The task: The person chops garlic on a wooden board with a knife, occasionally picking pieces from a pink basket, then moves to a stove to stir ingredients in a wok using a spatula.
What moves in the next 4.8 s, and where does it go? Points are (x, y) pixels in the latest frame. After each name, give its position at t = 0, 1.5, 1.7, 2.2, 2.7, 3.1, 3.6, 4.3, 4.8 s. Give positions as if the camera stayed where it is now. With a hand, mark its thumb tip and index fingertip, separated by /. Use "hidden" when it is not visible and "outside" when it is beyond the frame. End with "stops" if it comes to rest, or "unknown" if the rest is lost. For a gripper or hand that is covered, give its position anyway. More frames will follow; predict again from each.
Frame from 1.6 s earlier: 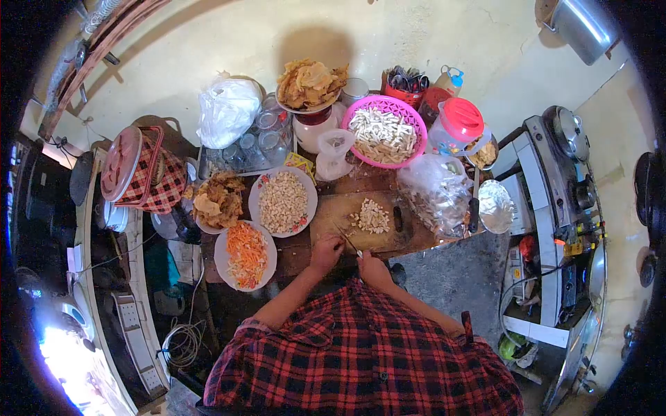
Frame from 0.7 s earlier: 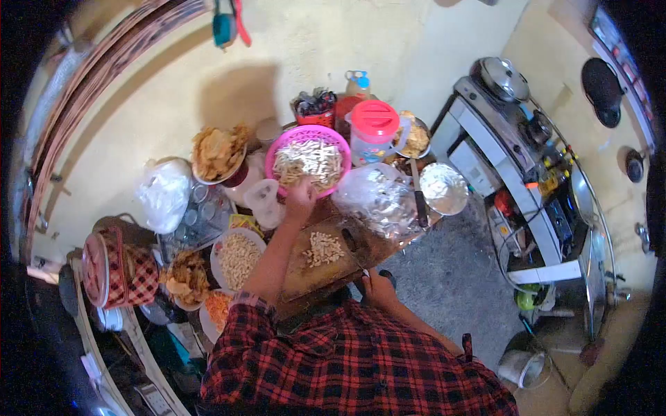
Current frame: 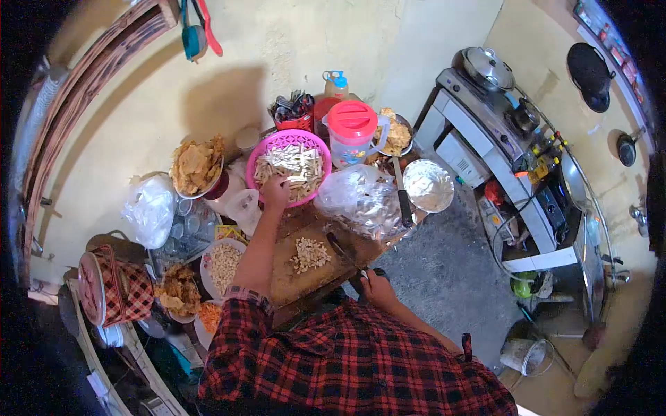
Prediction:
small kitchen knife with pale handle: (357, 266) (314, 290) (309, 288) (308, 291) (307, 290) (306, 290) (304, 291) (304, 293) (320, 267)
left hand: (290, 183)/(286, 176) (292, 287)/(287, 286) (294, 288)/(288, 285) (291, 294)/(285, 286) (291, 293)/(284, 286) (290, 293)/(281, 284) (288, 293)/(280, 287) (287, 293)/(278, 287) (298, 277)/(286, 268)
right hand: (363, 279)/(368, 275) (325, 299)/(331, 294) (321, 298)/(327, 293) (319, 300)/(326, 296) (317, 299)/(324, 293) (316, 300)/(323, 294) (315, 301)/(322, 296) (314, 302)/(321, 297) (330, 283)/(337, 280)

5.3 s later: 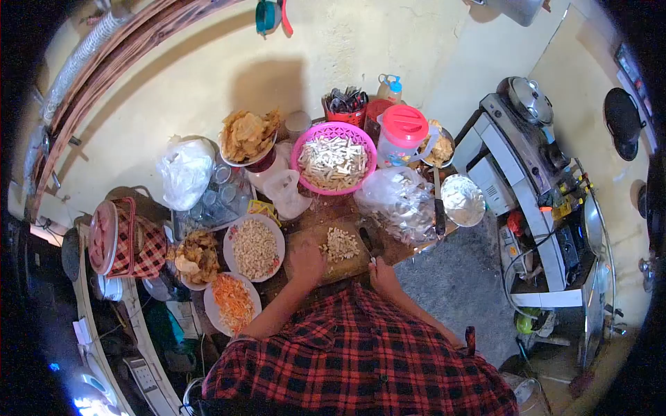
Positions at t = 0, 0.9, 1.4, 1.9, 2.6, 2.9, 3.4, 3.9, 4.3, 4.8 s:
small kitchen knife with pale handle: (368, 251) (351, 266) (340, 265) (338, 272) (336, 273) (332, 274) stops
pale food strip: hidden (318, 189) (309, 261) (318, 269) stops
left hand: (328, 254)/(311, 232) (322, 194)/(319, 189) (307, 262)/(304, 257) (316, 276)/(315, 269) (316, 280)/(318, 270) (315, 280)/(319, 270) (317, 278)/(320, 266) (317, 279)/(318, 271) stops
right hand: (371, 264)/(377, 264) (356, 272)/(361, 269) (352, 276)/(357, 272) (347, 283)/(354, 279) (346, 285)/(352, 281) (341, 286)/(348, 281) (342, 285)/(348, 280) (340, 285)/(346, 280) stops

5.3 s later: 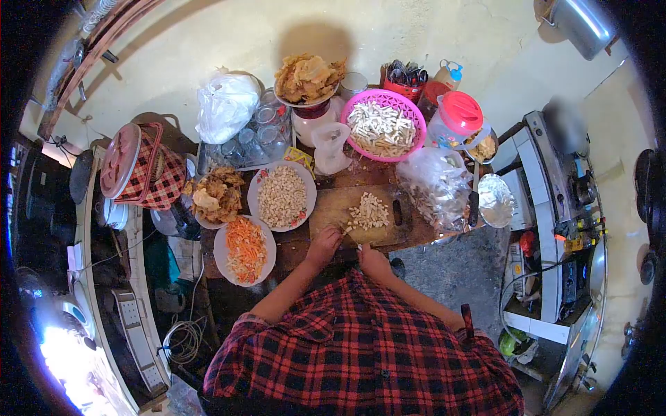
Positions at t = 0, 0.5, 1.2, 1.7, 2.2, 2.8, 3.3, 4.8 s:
small kitchen knife with pale handle: (353, 239) (353, 241) (351, 241) (350, 240) (349, 239) (371, 225) (395, 225) (366, 229)
left hand: (341, 240)/(340, 236) (341, 241)/(341, 235) (339, 240)/(340, 235) (340, 239)/(340, 235) (339, 239)/(339, 233) (349, 233)/(346, 229) (364, 215)/(362, 209) (344, 232)/(341, 228)
right hand: (359, 252)/(367, 249) (359, 253)/(367, 250) (358, 254)/(366, 252) (357, 253)/(365, 251) (357, 252)/(365, 250) (377, 241)/(383, 243) (395, 237)/(401, 240) (374, 243)/(380, 245)

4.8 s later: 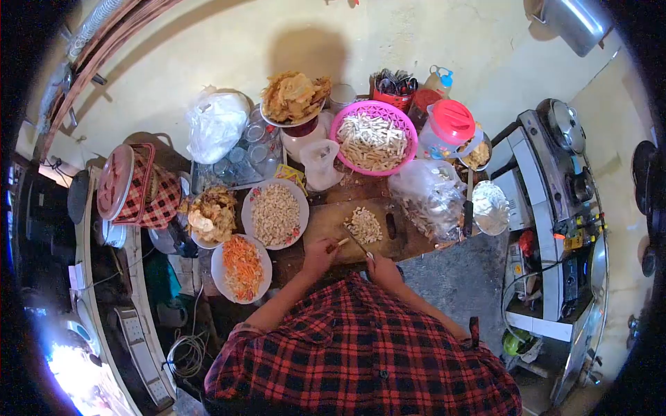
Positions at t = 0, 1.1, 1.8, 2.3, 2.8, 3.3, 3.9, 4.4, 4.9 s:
small kitchen knife with pale handle: (360, 244) (356, 255) (354, 256) (350, 257) (350, 257) (347, 256) (356, 251) (403, 252) (414, 241)
left hand: (337, 249)/(334, 245) (339, 250)/(335, 247) (338, 252)/(334, 249) (336, 251)/(331, 247) (335, 252)/(329, 247) (333, 253)/(327, 249) (335, 252)/(328, 246) (364, 220)/(358, 213) (380, 154)/(379, 148)
right hand: (368, 259)/(374, 260) (362, 269)/(369, 268) (358, 269)/(367, 266) (357, 269)/(364, 264) (355, 270)/(363, 265) (353, 269)/(361, 266) (361, 264)/(368, 261) (405, 265)/(406, 265) (422, 255)/(422, 256)

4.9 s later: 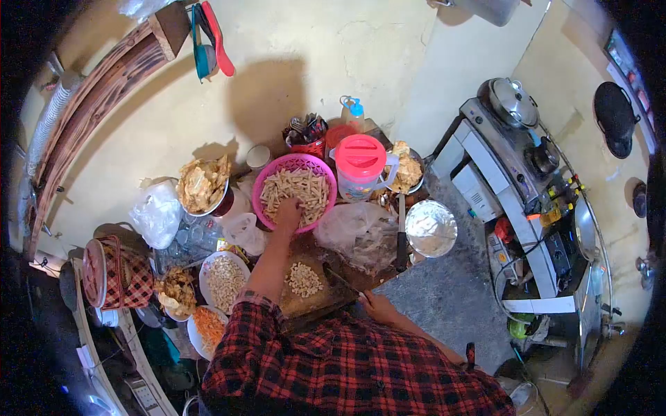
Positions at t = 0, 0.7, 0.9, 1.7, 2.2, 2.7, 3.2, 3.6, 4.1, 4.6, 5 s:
small kitchen knife with pale handle: (350, 286) (296, 305) (302, 297) (305, 302) (304, 305) (303, 303) (302, 303) (302, 306) stops
pale food strip: hidden (261, 291) (269, 301) (285, 301) stops
left hand: (302, 209)/(300, 203) (256, 295)/(254, 291) (264, 304)/(262, 300) (282, 308)/(279, 303) stops
right hand: (359, 299)/(363, 297) (304, 311)/(313, 309) (309, 309)/(318, 308) (314, 313)/(322, 309) (311, 315)/(320, 313) (310, 314)/(318, 310) (309, 313)/(317, 310) (308, 315)/(316, 311) stops

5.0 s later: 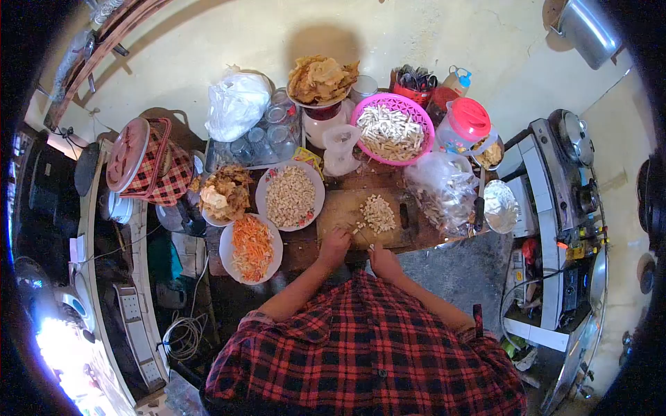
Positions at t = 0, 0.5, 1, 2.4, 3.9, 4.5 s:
small kitchen knife with pale handle: (365, 239) (364, 240) (362, 239) (357, 240) (409, 229) (367, 235)
left hand: (350, 242)/(351, 235) (348, 241)/(350, 234) (350, 241)/(350, 235) (349, 242)/(348, 237) (392, 144)/(388, 142) (342, 221)/(340, 216)
right hand: (371, 250)/(377, 249) (368, 251)/(375, 249) (367, 252)/(374, 248) (363, 251)/(371, 247) (411, 242)/(415, 243) (376, 246)/(381, 247)

